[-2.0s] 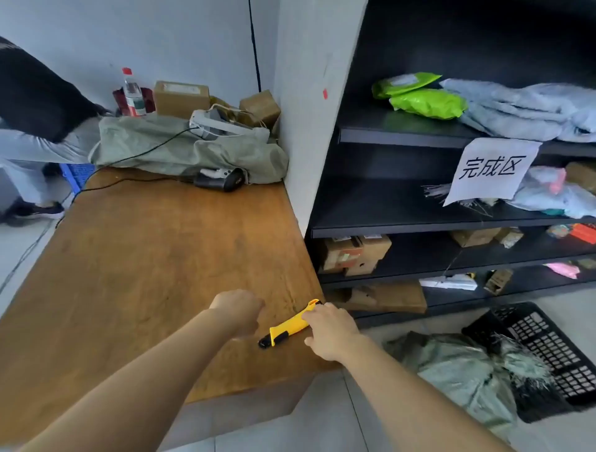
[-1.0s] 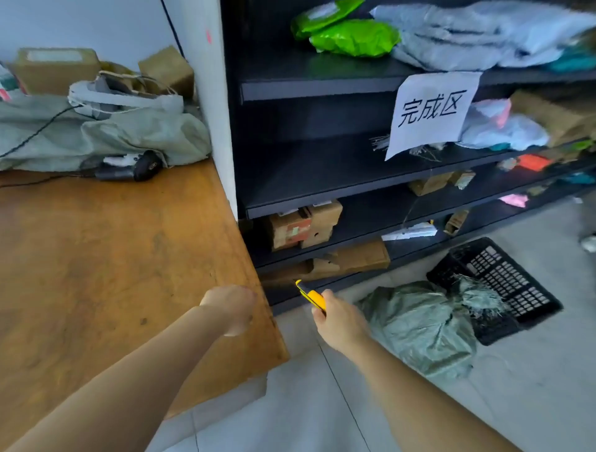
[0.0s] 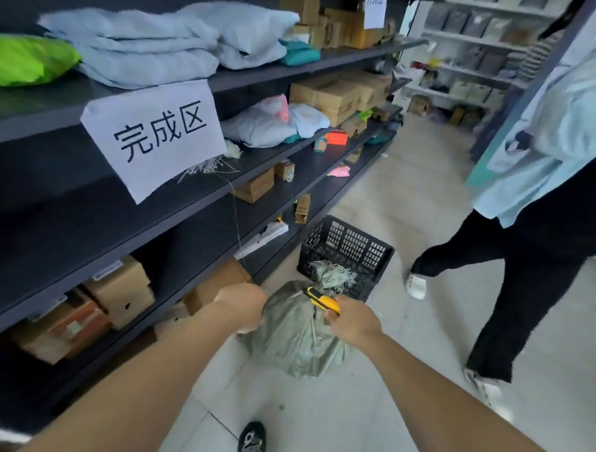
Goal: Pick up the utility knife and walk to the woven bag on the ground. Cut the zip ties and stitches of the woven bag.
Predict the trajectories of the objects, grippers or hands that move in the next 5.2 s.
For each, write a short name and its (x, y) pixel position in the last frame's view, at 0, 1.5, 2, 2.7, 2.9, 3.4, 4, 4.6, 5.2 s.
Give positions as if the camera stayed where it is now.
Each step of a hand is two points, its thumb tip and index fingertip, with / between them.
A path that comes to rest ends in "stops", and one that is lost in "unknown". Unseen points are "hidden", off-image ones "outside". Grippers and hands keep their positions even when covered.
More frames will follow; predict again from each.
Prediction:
yellow and black utility knife: (323, 301) (348, 267) (342, 291) (328, 278) (322, 274) (321, 270) (322, 269) (321, 280) (322, 284)
gray-green woven bag: (300, 331) (300, 331) (300, 331) (301, 311) (300, 307) (302, 298) stops
left hand: (258, 311)/(255, 307) (323, 273)/(321, 274) (317, 292)/(324, 293) (308, 288)/(303, 293) (306, 284)/(305, 287) (311, 279)/(313, 279) (307, 276)/(309, 280) (303, 283)/(306, 279) (306, 283)/(309, 279)
right hand: (328, 307)/(333, 305) (348, 270)/(353, 274) (341, 294)/(343, 299) (327, 282)/(327, 283) (326, 272)/(323, 279) (324, 270)/(320, 274) (325, 267)/(322, 276) (321, 280)/(324, 286) (321, 284)/(325, 288)

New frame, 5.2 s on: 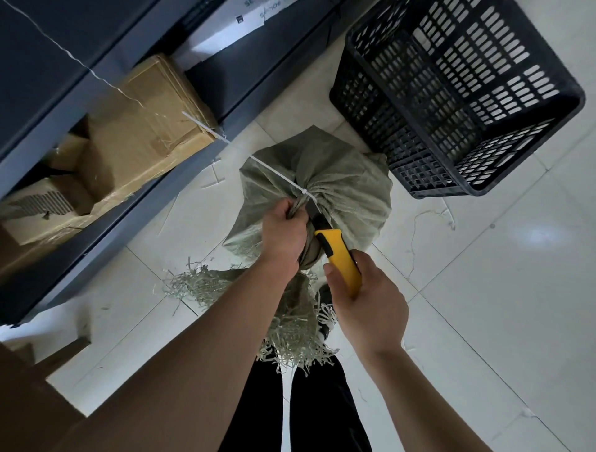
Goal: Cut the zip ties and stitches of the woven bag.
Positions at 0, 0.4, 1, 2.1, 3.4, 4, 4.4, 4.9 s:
yellow and black utility knife: (336, 253) (351, 253) (372, 263) (377, 259) (369, 253) (360, 237) (389, 211) (379, 227)
gray-green woven bag: (309, 198) (316, 200) (324, 195) (329, 202) (329, 204) (328, 200) (323, 209) (325, 215)
long white zip tie: (277, 173) (277, 173) (308, 145) (299, 182) (287, 184) (314, 135) (278, 192) (247, 183)
left hand: (303, 212)/(312, 211) (328, 214)/(340, 180) (349, 213)/(349, 208) (347, 216)/(349, 208) (344, 211)/(344, 202) (348, 203)/(351, 197) (341, 221)/(349, 208) (296, 184)/(318, 195)
right hand: (332, 263)/(343, 255) (347, 263)/(355, 266) (369, 271)/(372, 273) (377, 266)/(377, 272) (369, 259)/(375, 259) (366, 227)/(358, 246) (387, 194)/(377, 221) (341, 240)/(354, 244)

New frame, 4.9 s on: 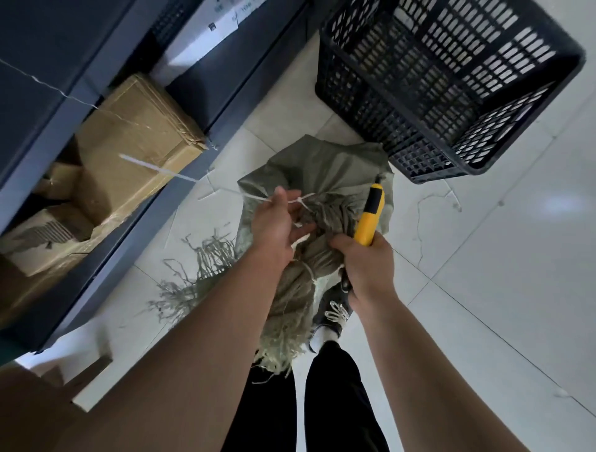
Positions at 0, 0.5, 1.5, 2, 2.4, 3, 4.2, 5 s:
yellow and black utility knife: (368, 222) (401, 194) (390, 178) (405, 197) (407, 164) (385, 234) (389, 254) (400, 246)
gray-green woven bag: (317, 214) (301, 219) (303, 217) (306, 215) (301, 218) (308, 218) (319, 226) (318, 214)
left hand: (279, 187)/(304, 196) (335, 254)/(329, 230) (310, 198)/(314, 168) (339, 218)/(332, 180) (340, 229)/(353, 174) (345, 222)/(340, 183) (343, 197)/(339, 131) (367, 209)/(372, 173)
right hand: (330, 240)/(345, 242) (359, 192)/(363, 193) (335, 224)/(349, 212) (342, 221)/(354, 230) (349, 194)/(367, 197) (377, 243)/(390, 281) (385, 259)/(402, 269) (398, 246)/(404, 262)

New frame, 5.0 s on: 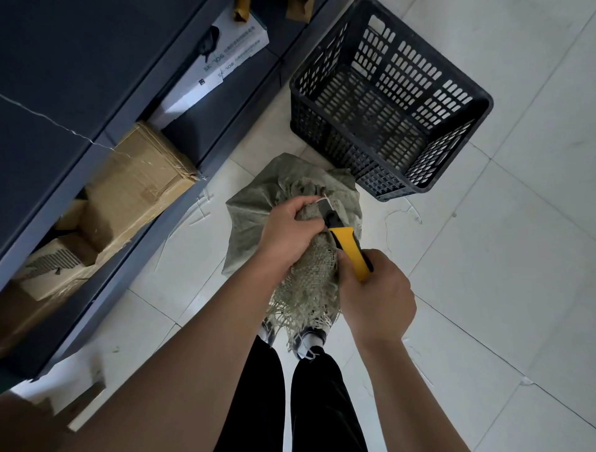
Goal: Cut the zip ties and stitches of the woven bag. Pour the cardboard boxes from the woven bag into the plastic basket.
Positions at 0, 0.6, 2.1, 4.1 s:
yellow and black utility knife: (348, 247) (353, 237) (314, 221) (359, 223)
left hand: (325, 223)/(327, 197) (324, 210)/(322, 188) (294, 216)/(302, 201) (259, 193)/(264, 187)
right hand: (345, 247)/(354, 259) (352, 237)/(358, 254) (316, 221)/(312, 250) (337, 230)/(336, 214)

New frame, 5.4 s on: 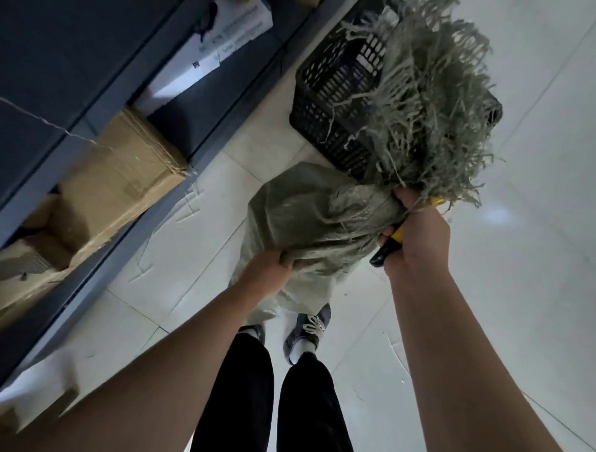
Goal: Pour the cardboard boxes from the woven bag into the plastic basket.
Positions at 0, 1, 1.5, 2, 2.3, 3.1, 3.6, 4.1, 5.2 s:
yellow and black utility knife: (400, 235) (537, 18) (566, 6) outside (562, 4) (573, 19) outside outside outside
gray-green woven bag: (326, 228) (401, 119) (468, 85) (507, 45) (491, 47) (463, 60) (464, 47) (497, 13) (475, 46)
left hand: (295, 253)/(291, 260) outside outside outside outside (459, 57)/outside (453, 21)/(451, 5) outside (415, 99)/(390, 78)
right hand: (389, 195)/(393, 203) (513, 15)/(511, 35) outside/(458, 57) outside/(531, 26) (532, 9)/(531, 18) (530, 30)/(542, 24) (559, 2)/outside outside outside

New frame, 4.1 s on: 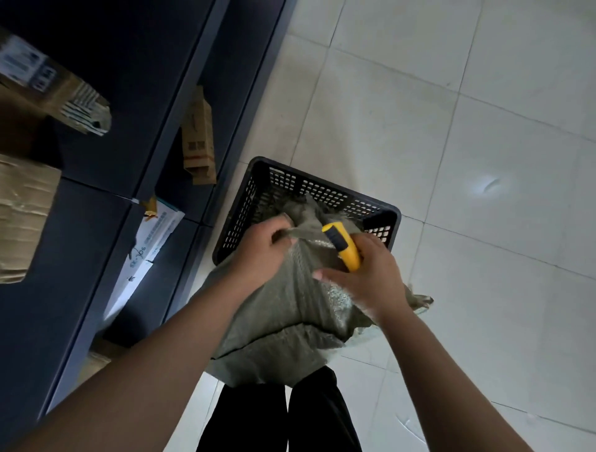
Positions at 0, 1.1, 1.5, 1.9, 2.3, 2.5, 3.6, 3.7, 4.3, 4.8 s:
yellow and black utility knife: (343, 246) (416, 207) (424, 215) (368, 265) (371, 283) (361, 262) (455, 251) (471, 249) outside (568, 221)
gray-green woven bag: (298, 308) (308, 292) (311, 296) (306, 300) (310, 300) (309, 296) (319, 278) (324, 279) (370, 278) (376, 303)
left hand: (295, 236)/(294, 243) (286, 327)/(267, 298) (265, 301)/(266, 309) (289, 244)/(282, 254) (329, 227)/(321, 240) (339, 239)/(333, 249) (263, 210)/(272, 211) (270, 196)/(277, 200) (414, 130)/(414, 143) (413, 326)/(405, 184)
right hand: (311, 273)/(339, 258) (408, 235)/(410, 231) (414, 240)/(416, 234) (360, 282)/(363, 281) (341, 296)/(367, 289) (327, 273)/(355, 243) (415, 251)/(424, 261) (423, 253)/(431, 263) (575, 230)/(538, 234) (475, 240)/(497, 251)

